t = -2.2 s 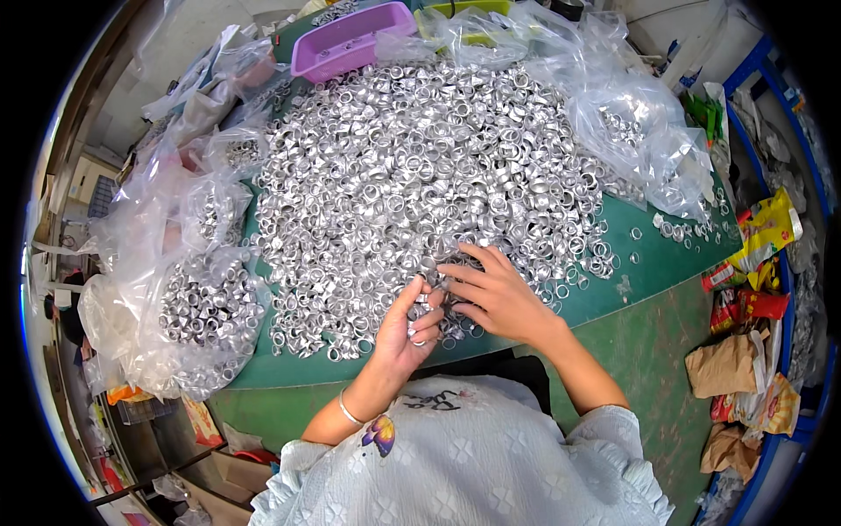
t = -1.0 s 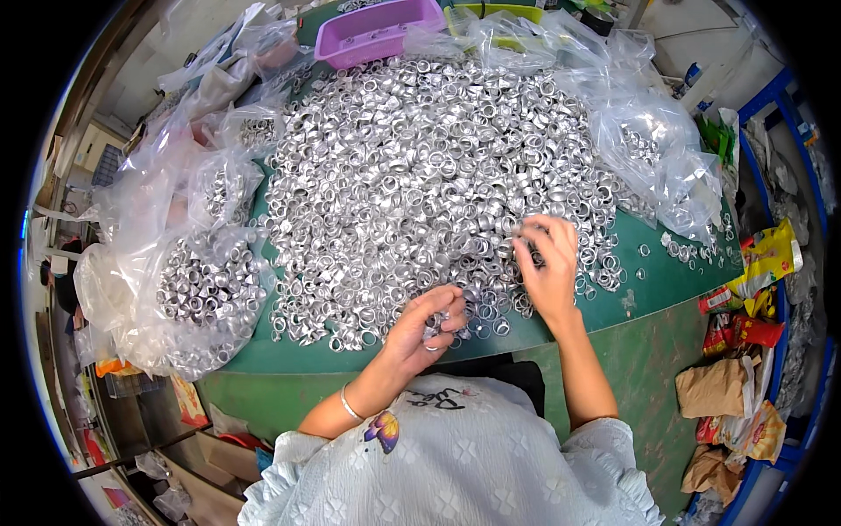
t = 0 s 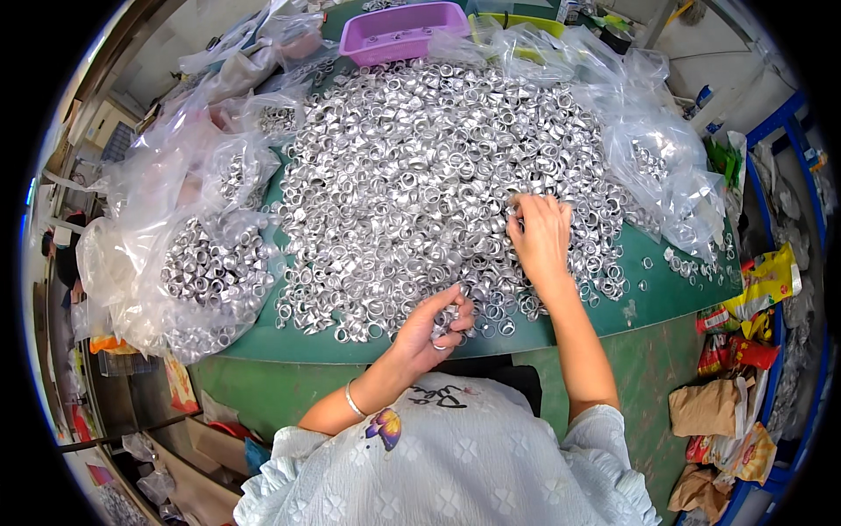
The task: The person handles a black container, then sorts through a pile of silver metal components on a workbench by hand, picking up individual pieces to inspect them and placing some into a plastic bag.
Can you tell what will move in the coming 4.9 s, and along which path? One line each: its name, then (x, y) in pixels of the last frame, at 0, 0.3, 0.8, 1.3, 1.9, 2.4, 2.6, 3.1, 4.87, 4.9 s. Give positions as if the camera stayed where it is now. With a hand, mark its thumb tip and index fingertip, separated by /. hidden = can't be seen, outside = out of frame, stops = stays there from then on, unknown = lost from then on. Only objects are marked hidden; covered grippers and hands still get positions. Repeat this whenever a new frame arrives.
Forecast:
handful of silver rings: (445, 320) (446, 319) (468, 303) (469, 304) (466, 305) (466, 307) (462, 314) (456, 321) (444, 328) (444, 328)
silver ring: hidden (519, 214) (486, 279) (488, 274) hidden hidden hidden hidden hidden hidden
left hand: (454, 285)/(455, 301) (454, 287)/(460, 297) (471, 272)/(487, 272) (472, 275)/(489, 279) (470, 286)/(477, 282) (466, 275)/(486, 279) (465, 282)/(477, 296) (465, 298)/(479, 294) (457, 305)/(465, 303) (457, 305)/(465, 304)
right hand: (515, 220)/(515, 203) (517, 216)/(518, 203) (495, 276)/(494, 268) (504, 275)/(503, 264) (520, 197)/(515, 188) (496, 266)/(490, 251) (483, 256)/(483, 229) (538, 220)/(549, 216) (491, 240)/(492, 217) (486, 241)/(486, 221)

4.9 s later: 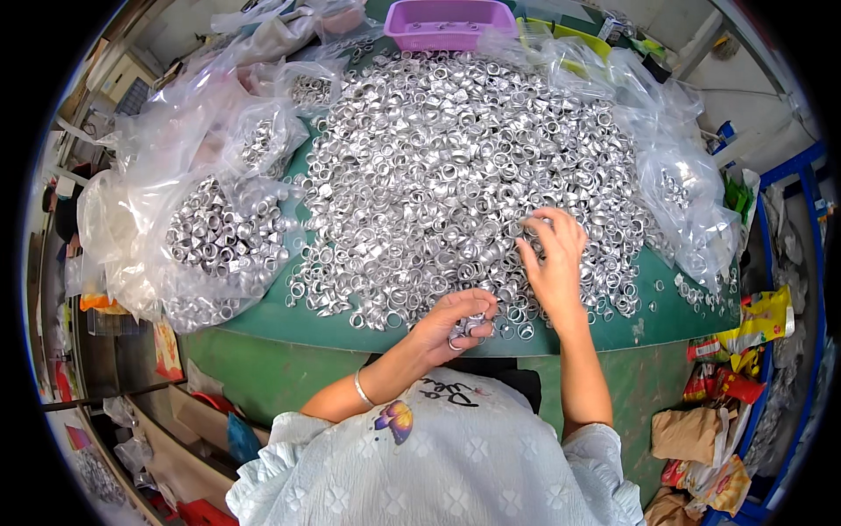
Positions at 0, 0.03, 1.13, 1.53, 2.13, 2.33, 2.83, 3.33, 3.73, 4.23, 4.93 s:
handful of silver rings: (468, 325) (468, 325) (450, 333) (422, 334) (407, 332) (410, 327) (421, 306) (402, 311) (364, 302) (341, 264) (427, 288)
left hand: (484, 303)/(491, 303) (484, 304)/(491, 303) (465, 314)/(471, 314) (431, 315)/(439, 313) (415, 311)/(425, 309) (417, 304)/(427, 302) (415, 272)/(440, 270) (395, 286)/(414, 282) (357, 274)/(368, 277) (323, 241)/(341, 226) (417, 260)/(429, 229)
right hand: (522, 243)/(528, 222) (517, 244)/(521, 224) (496, 247)/(503, 228) (463, 253)/(463, 234) (429, 236)/(428, 231) (448, 226)/(443, 223) (448, 255)/(448, 252) (461, 234)/(462, 221) (432, 264)/(429, 258) (448, 272)/(446, 267) (424, 253)/(425, 225)

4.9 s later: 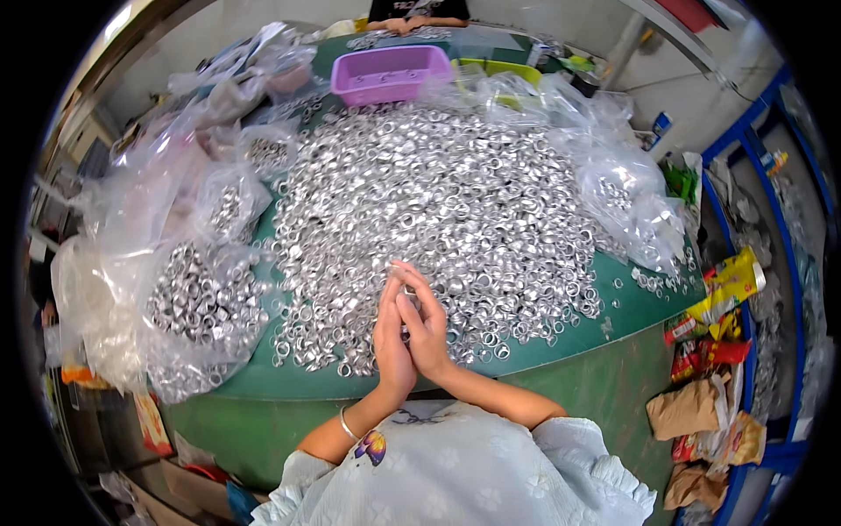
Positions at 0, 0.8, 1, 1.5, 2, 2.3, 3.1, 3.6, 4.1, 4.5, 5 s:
handful of silver rings: (406, 329) (500, 301) (569, 292) (599, 287) (616, 276) (645, 236) (631, 201) stops
left hand: (393, 305)/(398, 276) (385, 336)/(401, 335) (334, 362)/(345, 356) (319, 367)/(325, 360) (319, 367)/(324, 358) (319, 365)/(322, 357) (323, 367)/(325, 357) (325, 369)/(329, 359) stops
right hand: (398, 299)/(395, 273) (508, 273)/(499, 274) (582, 268)/(573, 270) (616, 269)/(610, 270) (632, 256)/(618, 258) (659, 221)/(648, 221) (641, 189)/(630, 184) (644, 190)/(631, 188) (646, 193)/(635, 189) (648, 191)/(640, 186) (651, 190)/(642, 186)

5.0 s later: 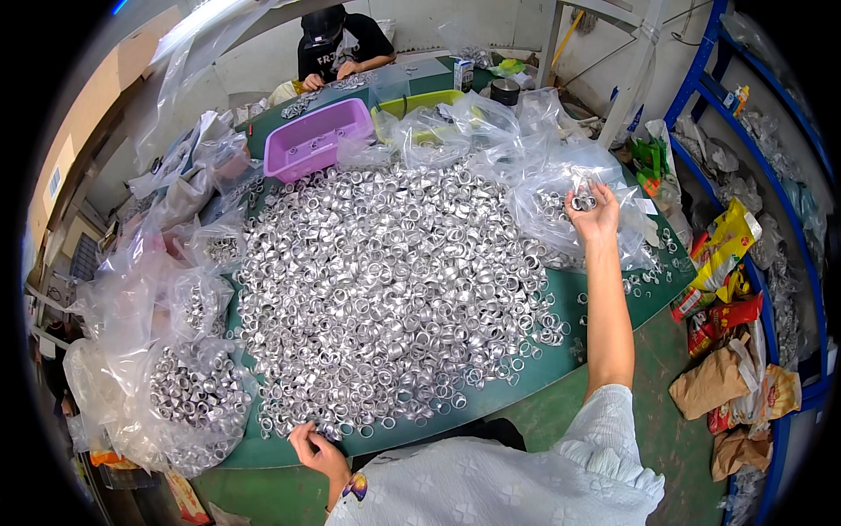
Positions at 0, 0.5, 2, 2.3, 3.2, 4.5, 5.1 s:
small bunch of silver rings: hidden hidden hidden hidden (307, 438) (286, 402) (295, 386)
left hand: (309, 433)/(311, 427) (310, 433)/(310, 426) (334, 420)/(328, 411) (347, 405)/(338, 398) (307, 435)/(306, 423) (288, 406)/(279, 397) (291, 386)/(294, 375)
right hand: (600, 183)/(589, 181) (601, 179)/(587, 175) (378, 341)/(378, 335) (384, 329)/(384, 318) (359, 379)/(350, 361) (326, 401)/(312, 395) (334, 365)/(325, 359)

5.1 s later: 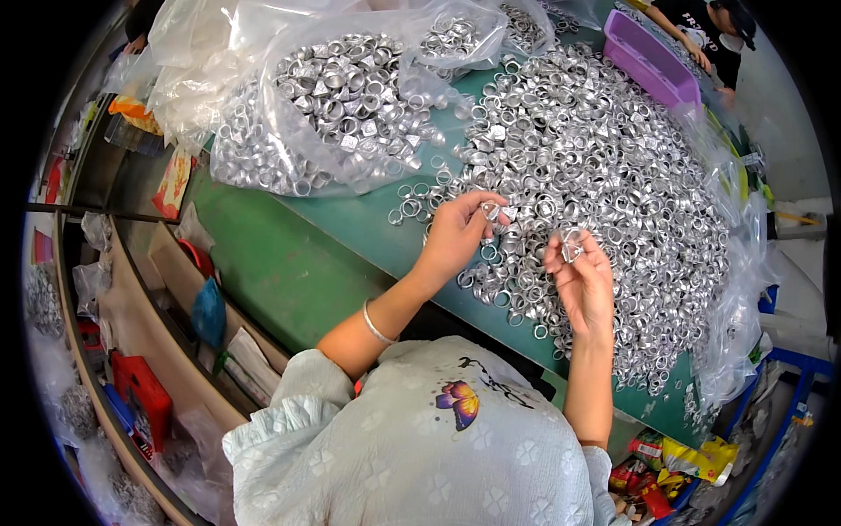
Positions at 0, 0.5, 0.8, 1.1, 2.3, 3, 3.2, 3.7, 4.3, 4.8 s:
small bunch of silver rings: (495, 213) (526, 244) (557, 278) (614, 301) (674, 347) (746, 273) hidden hidden hidden hidden
few silver rings: (570, 245) (546, 265) hidden hidden hidden hidden hidden hidden hidden hidden
left hand: (492, 209)/(505, 204) (509, 238)/(534, 222) (544, 262)/(577, 247) (558, 266)/(590, 252) (451, 261)/(466, 257) (458, 268)/(474, 262) (458, 271)/(474, 266) (474, 276)/(492, 272) (545, 291)/(563, 278) (535, 245)/(539, 230)
right hand: (569, 247)/(565, 232) (556, 269)/(544, 240) (576, 264)/(559, 245) (631, 284)/(620, 281) (695, 346)/(691, 324) (759, 268)/(752, 263) (745, 264)/(739, 266) (654, 320)/(666, 309) (591, 303)/(601, 295) (636, 293)/(638, 291)

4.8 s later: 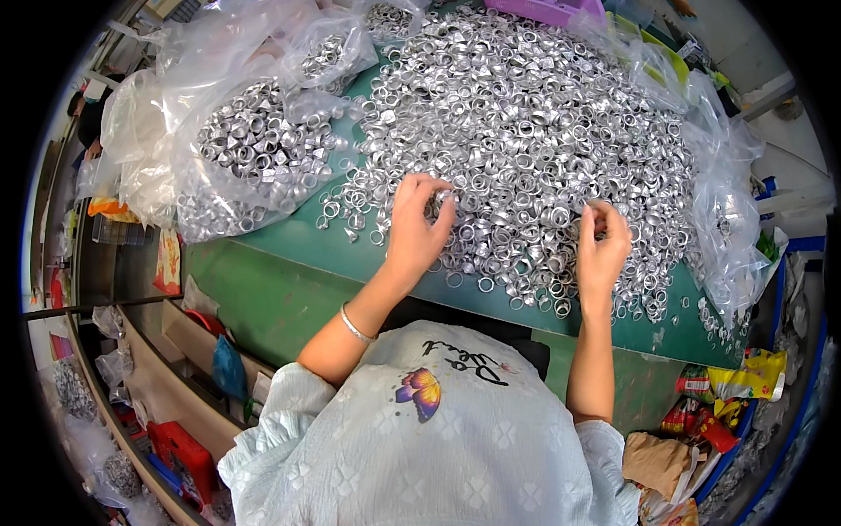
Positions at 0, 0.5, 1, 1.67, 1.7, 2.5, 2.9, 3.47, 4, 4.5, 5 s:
small bunch of silver rings: (440, 200) (419, 204) (429, 224) (443, 251) (442, 253) hidden hidden hidden hidden hidden hidden
silver ring: hidden hidden hidden hidden hidden (552, 240) (458, 238) hidden hidden hidden hidden
left hand: (450, 202)/(447, 187) (436, 202)/(440, 178) (475, 263)/(485, 251) (465, 260)/(463, 229) (462, 259)/(461, 229) (470, 289)/(478, 285) (431, 278)/(442, 271) (403, 260)/(415, 251) (417, 271)/(432, 267) (420, 275)/(436, 264) (423, 272)/(438, 262)
right hand: (582, 214)/(584, 212) (528, 263)/(531, 254) (528, 266)/(534, 256) (508, 274)/(516, 257) (509, 274)/(518, 257) (547, 241)/(538, 224) (467, 248)/(463, 240) (446, 234)/(442, 227) (449, 229)/(444, 221) (448, 224)/(446, 222) (461, 198)/(462, 195)

